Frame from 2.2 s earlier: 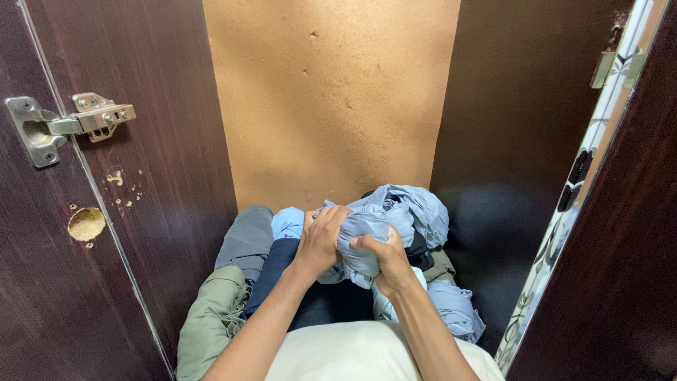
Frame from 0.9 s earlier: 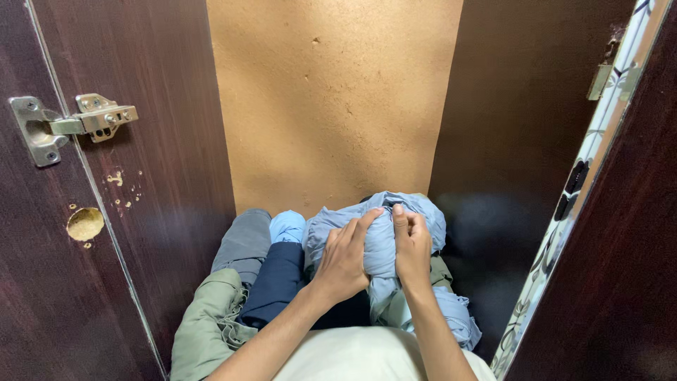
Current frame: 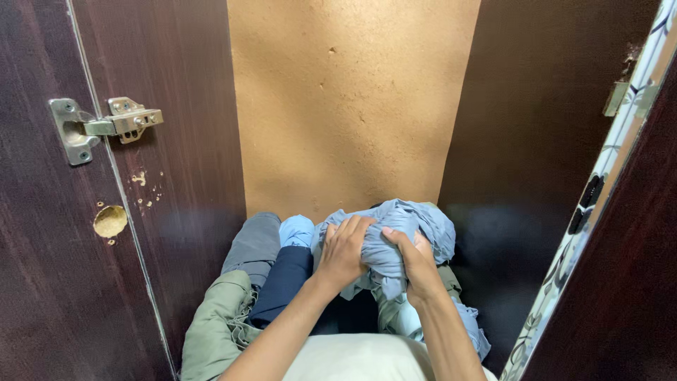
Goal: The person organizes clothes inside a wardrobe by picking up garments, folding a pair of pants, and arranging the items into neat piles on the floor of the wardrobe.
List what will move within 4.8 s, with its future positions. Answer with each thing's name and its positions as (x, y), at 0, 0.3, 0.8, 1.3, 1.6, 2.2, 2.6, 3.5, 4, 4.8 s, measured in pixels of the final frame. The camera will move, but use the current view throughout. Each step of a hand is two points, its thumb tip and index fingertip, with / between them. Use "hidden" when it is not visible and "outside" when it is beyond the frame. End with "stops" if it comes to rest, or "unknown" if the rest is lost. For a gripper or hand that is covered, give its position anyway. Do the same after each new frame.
light blue-grey shirt: (386, 239) (390, 240) (382, 241) (379, 233) (365, 229) (333, 270) (333, 269) (334, 273) (347, 260) (335, 264)
left hand: (370, 255)/(374, 222) (378, 267)/(370, 202) (384, 263)/(385, 212) (376, 274)/(361, 198) (338, 229)/(355, 193) (358, 262)/(356, 225) (362, 271)/(352, 198) (368, 288)/(375, 212) (375, 263)/(372, 207) (372, 283)/(388, 223)
right hand: (388, 232)/(381, 229) (396, 232)/(380, 232) (411, 207)/(416, 212) (381, 220)/(391, 206) (384, 213)/(382, 207) (379, 222)/(365, 226) (384, 222)/(363, 226) (365, 240)/(378, 226) (386, 225)/(397, 214) (373, 234)/(392, 210)

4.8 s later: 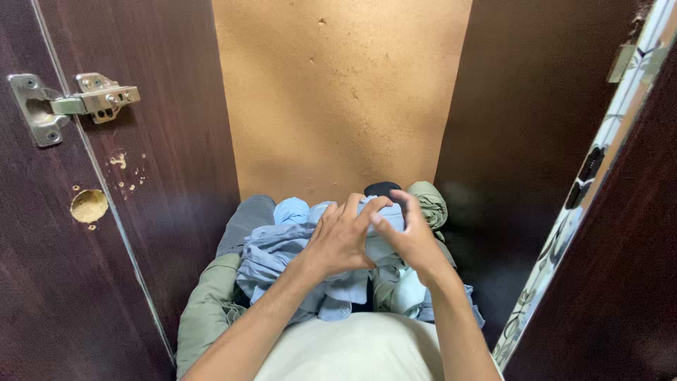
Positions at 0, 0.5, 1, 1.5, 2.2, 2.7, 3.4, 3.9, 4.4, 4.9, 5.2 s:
light blue-grey shirt: (333, 249) (361, 236) (372, 233) (349, 244) (373, 219) (375, 223) (353, 229) (355, 234) (358, 229) (364, 227) (365, 228)
left hand: (372, 267)/(387, 204) (368, 252)/(370, 203) (378, 265)/(376, 177) (366, 260)/(380, 202) (360, 223)/(365, 190) (366, 244)/(375, 176) (375, 220)/(370, 183) (350, 191)/(359, 188) (356, 203)/(367, 207) (350, 209)/(348, 209) (350, 209)/(346, 210)
right hand: (372, 216)/(391, 192) (389, 211)/(402, 197) (400, 203)/(387, 197) (371, 215)/(380, 209) (403, 201)/(406, 191) (408, 201)/(383, 200) (393, 200)/(379, 205) (379, 209)/(370, 208) (387, 205)/(372, 202) (409, 225)/(374, 207) (411, 231)/(379, 208)

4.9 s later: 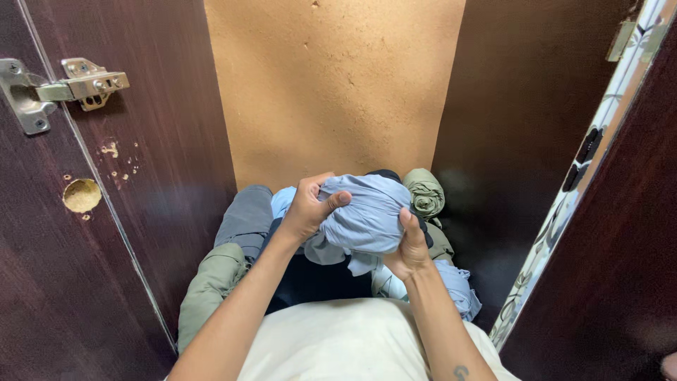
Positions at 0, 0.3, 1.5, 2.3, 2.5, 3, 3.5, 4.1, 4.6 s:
light blue-grey shirt: (361, 216) (362, 217) (361, 221) (372, 203) (372, 209) (374, 217) (371, 218) (375, 207) (380, 215)
left hand: (346, 197)/(344, 198) (346, 198)/(343, 199) (367, 194)/(367, 192) (343, 207)/(351, 181) (358, 220)/(362, 172) (374, 255)/(370, 167) (372, 253)/(381, 182) (347, 223)/(364, 172) (377, 256)/(390, 174)
right hand: (406, 213)/(371, 196) (408, 221)/(375, 197) (403, 186)/(391, 199) (404, 189)/(397, 181) (404, 190)/(384, 188) (410, 192)/(376, 190) (381, 207)/(382, 194) (406, 195)/(386, 191) (414, 189)/(383, 193)

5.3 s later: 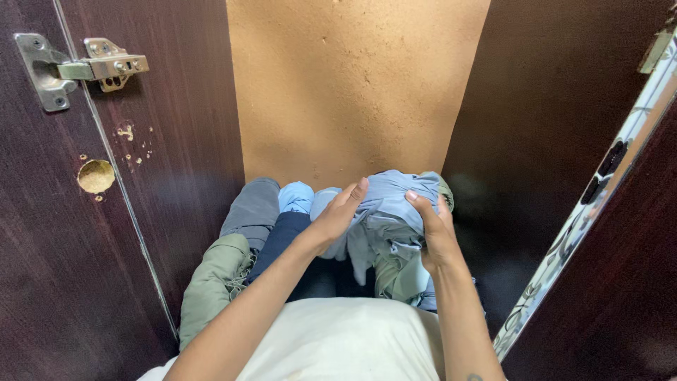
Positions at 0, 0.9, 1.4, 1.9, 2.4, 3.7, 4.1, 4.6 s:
light blue-grey shirt: (389, 208) (392, 206) (388, 203) (371, 211) (355, 220) (455, 202) (454, 202) (449, 208)
left hand: (364, 181)/(374, 183) (362, 188)/(363, 202) (358, 181)/(342, 190) (331, 178)/(340, 180) (335, 177)/(330, 191) (467, 188)/(443, 185) (445, 187)/(417, 176) (441, 191)/(421, 193)
right hand: (410, 197)/(413, 184) (428, 193)/(425, 182) (430, 186)/(405, 178) (416, 198)/(373, 188) (383, 206)/(374, 209) (467, 215)/(479, 207) (425, 232)/(458, 199) (439, 220)/(461, 215)

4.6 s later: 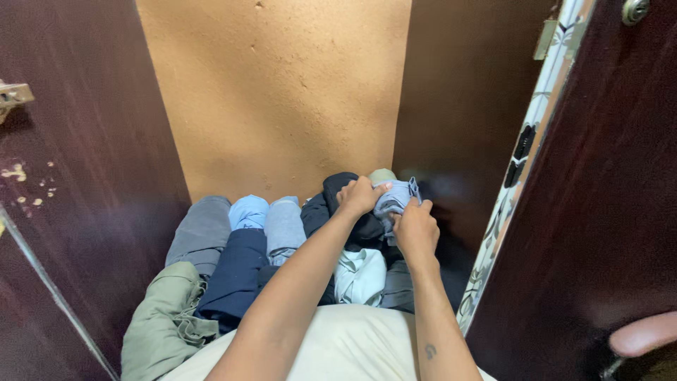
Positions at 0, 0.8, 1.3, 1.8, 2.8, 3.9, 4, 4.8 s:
light blue-grey shirt: (398, 202) (390, 196) (385, 203) (377, 202) (383, 209) (325, 205) stops
dark grey pinstriped trousers: hidden hidden hidden hidden hidden outside outside (655, 376)
left hand: (392, 185)/(374, 190) (365, 194)/(333, 184) (362, 197)/(338, 185) (357, 195)/(337, 184) (360, 198)/(339, 184) (438, 235)/(421, 240) (479, 245)/(461, 245) (528, 323)/(532, 293)
right hand: (392, 215)/(412, 207) (374, 205)/(412, 188) (386, 201)/(405, 206) (380, 191)/(405, 183) (361, 200)/(384, 184) (432, 267)/(447, 245) (463, 271)/(479, 252) (600, 351)/(605, 332)

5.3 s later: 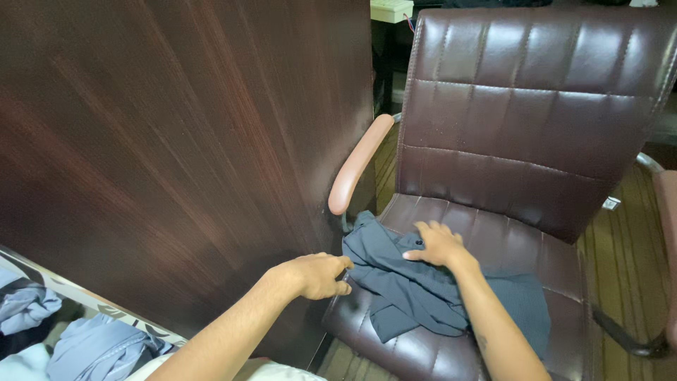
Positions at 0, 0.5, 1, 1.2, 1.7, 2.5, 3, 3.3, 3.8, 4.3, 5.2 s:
dark grey pinstriped trousers: (439, 286) (455, 292) (476, 318) (446, 280) (403, 245) outside outside outside outside outside hidden
left hand: (348, 291)/(348, 266) (369, 289)/(372, 268) (440, 267)/(442, 239) (425, 216)/(412, 212) (361, 155)/(349, 168) outside outside outside outside outside unknown
right hand: (408, 258)/(418, 226) (442, 263)/(445, 251) (457, 252)/(451, 240) (442, 217)/(447, 202) (432, 183)/(435, 176) (259, 214)/(296, 198) outside outside (36, 45)/(68, 24) outside unknown

